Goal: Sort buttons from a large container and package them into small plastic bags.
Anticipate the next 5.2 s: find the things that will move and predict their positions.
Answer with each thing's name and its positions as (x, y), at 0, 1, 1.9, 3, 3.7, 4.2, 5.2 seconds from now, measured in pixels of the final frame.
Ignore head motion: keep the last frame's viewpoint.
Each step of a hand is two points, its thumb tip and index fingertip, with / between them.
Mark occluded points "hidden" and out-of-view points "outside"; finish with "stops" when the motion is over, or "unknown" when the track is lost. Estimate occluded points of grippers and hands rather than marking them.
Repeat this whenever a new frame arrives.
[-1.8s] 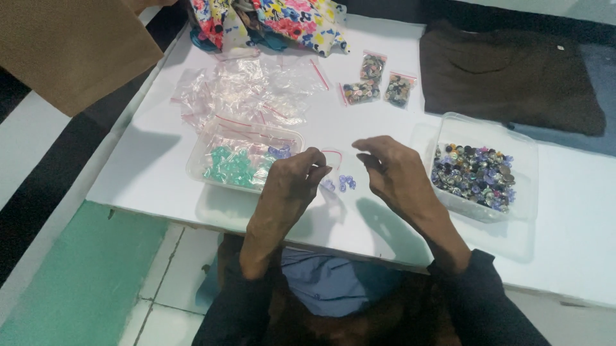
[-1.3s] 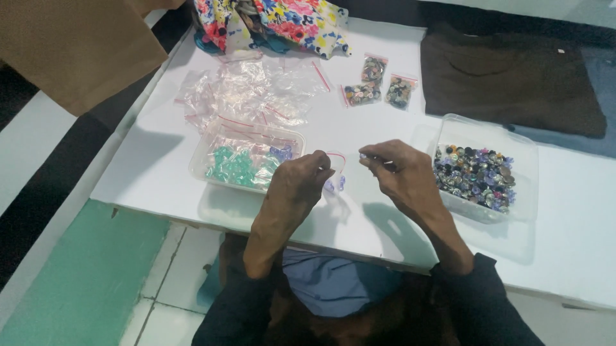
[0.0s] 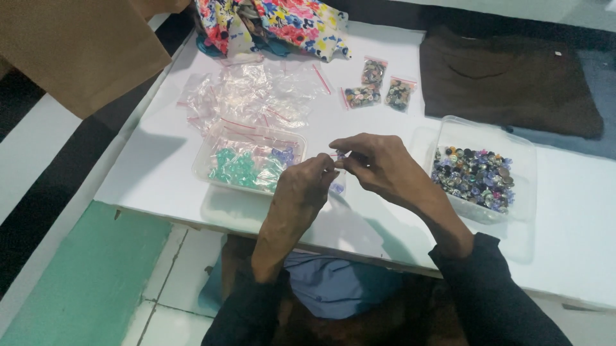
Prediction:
small clear zip bag with purple buttons: (337, 179) (349, 182) (312, 169) (263, 138) (267, 139) (269, 143) (286, 137)
left hand: (334, 174)/(332, 172) (358, 160)/(348, 157) (321, 137)/(312, 135) (260, 123)/(260, 113) (266, 127)/(264, 128) (263, 135)/(262, 126) (273, 119)/(273, 115)
right hand: (339, 160)/(334, 147) (364, 165)/(361, 151) (334, 163)/(357, 116) (252, 199)/(254, 161) (252, 205)/(254, 165) (253, 211)/(257, 171) (269, 218)/(269, 158)

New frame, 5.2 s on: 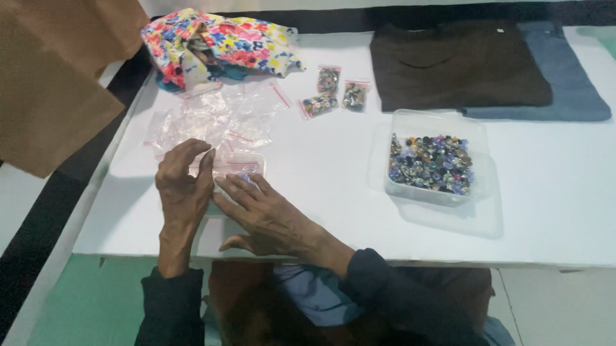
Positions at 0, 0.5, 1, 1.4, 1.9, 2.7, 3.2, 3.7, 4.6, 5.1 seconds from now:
small clear zip bag with purple buttons: (219, 169) (210, 159) stops
left hand: (211, 152)/(209, 148) (372, 163)/(383, 155) (399, 156)/(400, 156) (402, 165)/(399, 162) (398, 156)/(394, 156) (408, 170)/(403, 164) (391, 179)/(394, 179) (392, 174)/(402, 171) (394, 171)/(404, 171) (390, 169)/(399, 167)
right hand: (220, 250)/(208, 192) (415, 153)/(403, 147) (426, 148)/(422, 145) (425, 156)/(428, 155) (410, 149)/(401, 153) (403, 143)/(392, 140) (406, 172)/(397, 170) (426, 168)/(411, 170) (423, 166)/(407, 166) (419, 180)/(408, 180)

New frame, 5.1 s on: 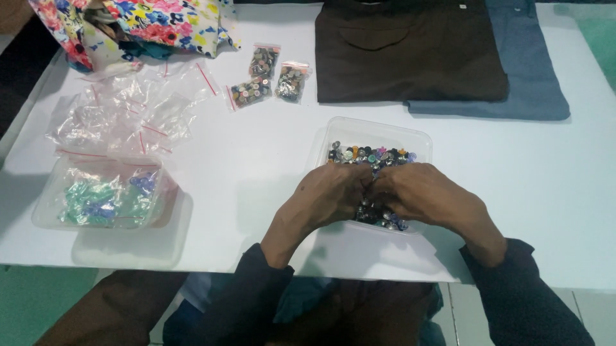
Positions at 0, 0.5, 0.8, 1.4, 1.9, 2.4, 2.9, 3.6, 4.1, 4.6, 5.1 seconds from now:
left hand: (354, 193)/(364, 193) (350, 204)/(364, 183) (355, 196)/(365, 169) (354, 196)/(365, 164) (360, 195)/(368, 168) (365, 199)/(373, 176) (361, 197)/(368, 175) (359, 188)/(358, 168) (342, 182)/(340, 173) (240, 189)/(238, 186) (247, 195)/(246, 185)
right hand: (387, 203)/(377, 200) (381, 195)/(372, 192) (375, 186)/(364, 172) (370, 189)/(367, 177) (371, 192)/(364, 180) (378, 200)/(367, 184) (368, 202)/(364, 190) (361, 197)/(358, 179) (371, 198)/(361, 179) (262, 214)/(246, 194) (255, 196)/(246, 182)

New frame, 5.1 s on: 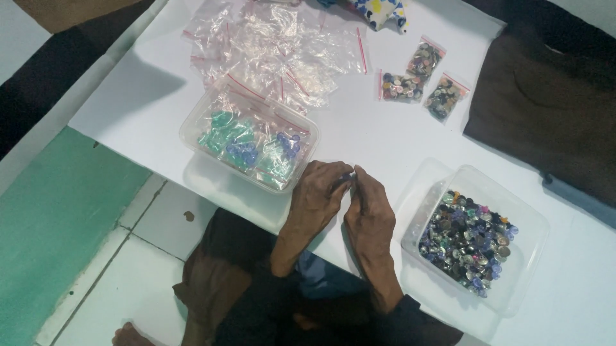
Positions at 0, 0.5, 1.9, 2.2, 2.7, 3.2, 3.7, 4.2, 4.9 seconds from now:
three purple buttons: (349, 176) (352, 181) (372, 167) stops
left hand: (350, 182)/(355, 171) (348, 182)/(357, 167) (472, 284)/(490, 265) (499, 253)/(498, 243) (470, 189)/(461, 194) (476, 198)/(493, 188) (477, 192)/(491, 189) (508, 203)/(514, 190) (489, 194)/(505, 186)
right hand: (359, 187)/(356, 168) (348, 190)/(365, 168) (500, 232)/(496, 212) (486, 207)/(470, 199) (523, 207)/(518, 194) (505, 207)/(494, 196) (499, 207)/(489, 198) (510, 204)/(515, 193) (529, 204)/(531, 195)

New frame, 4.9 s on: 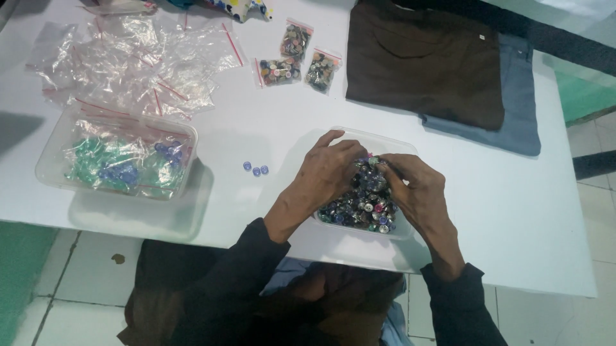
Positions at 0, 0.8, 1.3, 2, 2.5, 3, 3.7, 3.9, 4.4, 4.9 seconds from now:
left hand: (355, 168)/(363, 156) (382, 168)/(384, 174) (373, 187)/(386, 179) (381, 171)/(381, 179) (401, 169)/(404, 165) (403, 176)/(413, 157) (408, 170)/(411, 170) (401, 169)/(404, 170) (233, 217)/(234, 204) (238, 193)/(237, 190)
right hand: (381, 168)/(381, 160) (404, 164)/(401, 155) (410, 180)/(408, 166) (410, 176)/(411, 166) (417, 174)/(418, 162) (416, 176)/(418, 164) (408, 178)/(413, 165) (402, 176)/(404, 162) (252, 220)/(243, 200) (250, 196)/(250, 185)

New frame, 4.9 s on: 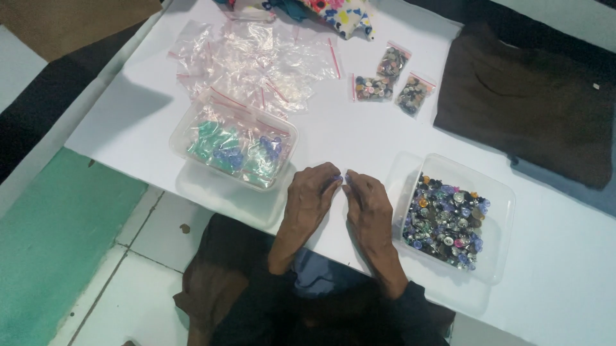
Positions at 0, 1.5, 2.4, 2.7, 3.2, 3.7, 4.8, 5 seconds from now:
clear plastic tub of mixed buttons: (449, 218) (449, 218) (474, 202) (471, 203) (474, 205) stops
left hand: (342, 180)/(342, 178) (427, 205)/(433, 190) (476, 182)/(478, 185) (475, 184)/(488, 181) (491, 181)/(521, 175) (495, 176)/(513, 177) (488, 174)/(527, 164) (492, 176)/(531, 162)
right hand: (347, 186)/(349, 176) (460, 239)/(472, 226) (541, 193)/(524, 179) (543, 191)/(522, 182) (529, 182)/(521, 172) (517, 190)/(504, 185) (522, 188)/(512, 185) (500, 181)/(494, 182)

